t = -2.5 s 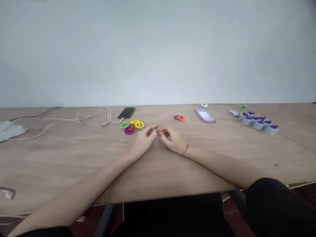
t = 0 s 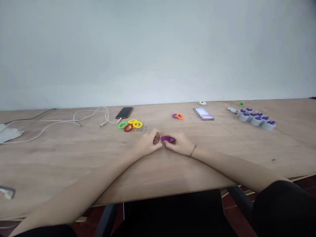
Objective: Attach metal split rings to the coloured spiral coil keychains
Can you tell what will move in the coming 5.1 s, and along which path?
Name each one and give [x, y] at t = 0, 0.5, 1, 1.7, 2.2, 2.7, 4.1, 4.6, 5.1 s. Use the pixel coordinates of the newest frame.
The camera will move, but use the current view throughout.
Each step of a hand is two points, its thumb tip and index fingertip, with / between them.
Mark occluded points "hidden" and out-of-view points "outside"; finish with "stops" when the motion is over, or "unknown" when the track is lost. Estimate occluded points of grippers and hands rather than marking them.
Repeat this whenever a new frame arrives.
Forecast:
purple spiral coil keychain: [167, 139] [169, 138] [168, 139] [167, 142] [170, 139] [167, 142] [176, 118] stops
left hand: [160, 143]/[161, 136] [161, 140]/[164, 137] [160, 134]/[163, 133] [160, 137]/[161, 140] [160, 138]/[160, 139] [160, 137]/[160, 139] [162, 142]/[164, 142] [142, 129]/[146, 128] [148, 134]/[152, 132]
right hand: [166, 142]/[162, 138] [168, 142]/[164, 137] [165, 142]/[163, 137] [166, 142]/[163, 140] [167, 138]/[164, 137] [166, 140]/[164, 139] [177, 117]/[177, 117] [160, 128]/[154, 126] [158, 133]/[154, 133]

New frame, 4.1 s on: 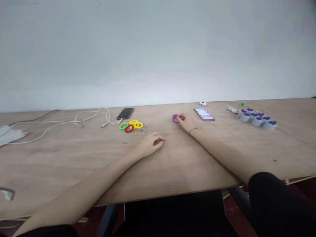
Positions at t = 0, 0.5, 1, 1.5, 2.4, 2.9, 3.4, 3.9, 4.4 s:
metal split ring: hidden hidden [151, 132] [159, 135] [158, 134] [159, 133] [161, 133] [159, 133] [132, 118]
left hand: [163, 142]/[165, 143] [143, 129]/[146, 129] [148, 134]/[152, 132] [155, 138]/[160, 137] [158, 134]/[159, 136] [158, 133]/[161, 131] [160, 135]/[162, 132] [160, 134]/[162, 132] [131, 120]/[133, 118]
right hand: [178, 117]/[177, 118] [161, 128]/[154, 126] [159, 134]/[154, 134] [163, 137]/[158, 138] [160, 137]/[158, 138] [160, 137]/[158, 138] [161, 137]/[160, 137] [160, 136]/[160, 136] [139, 135]/[138, 132]

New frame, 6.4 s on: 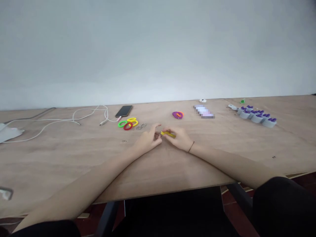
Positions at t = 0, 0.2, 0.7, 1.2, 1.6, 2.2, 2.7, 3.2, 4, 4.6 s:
yellow spiral coil keychain: [167, 134] [167, 135] [169, 135] [162, 139] [168, 138] [166, 139] [166, 140] [166, 139] [177, 121] [178, 118]
left hand: [159, 139]/[161, 126] [160, 139]/[161, 127] [161, 135]/[162, 133] [158, 129]/[160, 128] [160, 136]/[161, 136] [160, 135]/[162, 134] [159, 134]/[161, 134] [160, 134]/[164, 133] [160, 139]/[163, 137] [160, 141]/[165, 137]
right hand: [165, 135]/[162, 132] [165, 137]/[162, 134] [166, 137]/[163, 133] [162, 140]/[161, 135] [166, 133]/[164, 133] [165, 136]/[163, 136] [164, 137]/[163, 137] [165, 135]/[163, 135] [178, 117]/[177, 117] [152, 125]/[146, 125]

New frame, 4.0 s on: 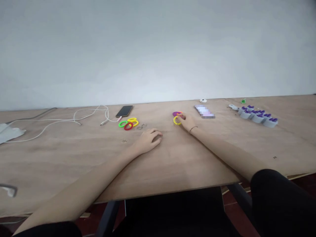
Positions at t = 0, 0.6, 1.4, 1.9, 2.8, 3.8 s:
left hand: [161, 139]/[163, 137] [161, 141]/[165, 137] [154, 130]/[159, 125] [158, 132]/[160, 136] [162, 133]/[167, 130] [134, 121]/[137, 118]
right hand: [178, 117]/[177, 117] [152, 125]/[146, 125] [163, 132]/[159, 131] [163, 135]/[159, 135] [164, 135]/[164, 136] [131, 137]/[132, 134]

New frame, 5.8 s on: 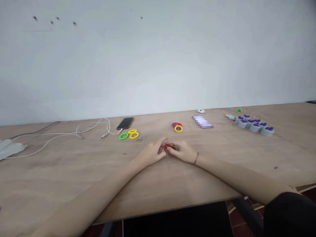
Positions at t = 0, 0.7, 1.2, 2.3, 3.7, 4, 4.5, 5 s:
red spiral coil keychain: [170, 147] [170, 146] [170, 146] [173, 149] [169, 152] [171, 152] [170, 148] [164, 139]
left hand: [163, 152]/[168, 139] [163, 153]/[168, 140] [164, 151]/[168, 146] [164, 148]/[164, 148] [164, 143]/[167, 143] [165, 144]/[168, 143] [162, 145]/[168, 143] [162, 138]/[162, 136]
right hand: [170, 148]/[164, 147] [170, 149]/[164, 147] [171, 149]/[167, 147] [171, 147]/[167, 145] [170, 148]/[168, 147] [170, 147]/[167, 146] [171, 144]/[169, 142] [170, 143]/[169, 140]

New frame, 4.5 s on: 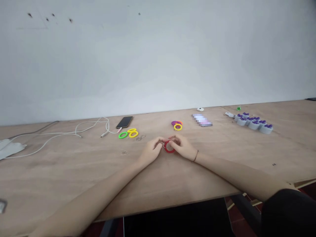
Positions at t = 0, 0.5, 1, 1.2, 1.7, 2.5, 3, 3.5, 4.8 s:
red spiral coil keychain: [169, 146] [163, 138] [171, 126] stops
yellow spiral coil keychain: [133, 134] [133, 134] [133, 134] [133, 134] [133, 134] [133, 134] [133, 134] [133, 134] [158, 154]
metal split ring: hidden hidden hidden hidden hidden [160, 139] [161, 140] [162, 139] [148, 134]
left hand: [161, 143]/[168, 141] [161, 136]/[161, 135] [169, 124]/[169, 125] [165, 127]/[168, 125] [137, 134]/[140, 132] [158, 140]/[161, 139] [161, 140]/[162, 140] [161, 140]/[162, 139] [147, 136]/[148, 133]
right hand: [170, 143]/[168, 140] [170, 142]/[169, 139] [172, 146]/[168, 142] [171, 146]/[168, 146] [148, 137]/[148, 138] [162, 143]/[161, 143] [163, 143]/[161, 143] [163, 142]/[163, 142] [160, 159]/[161, 159]

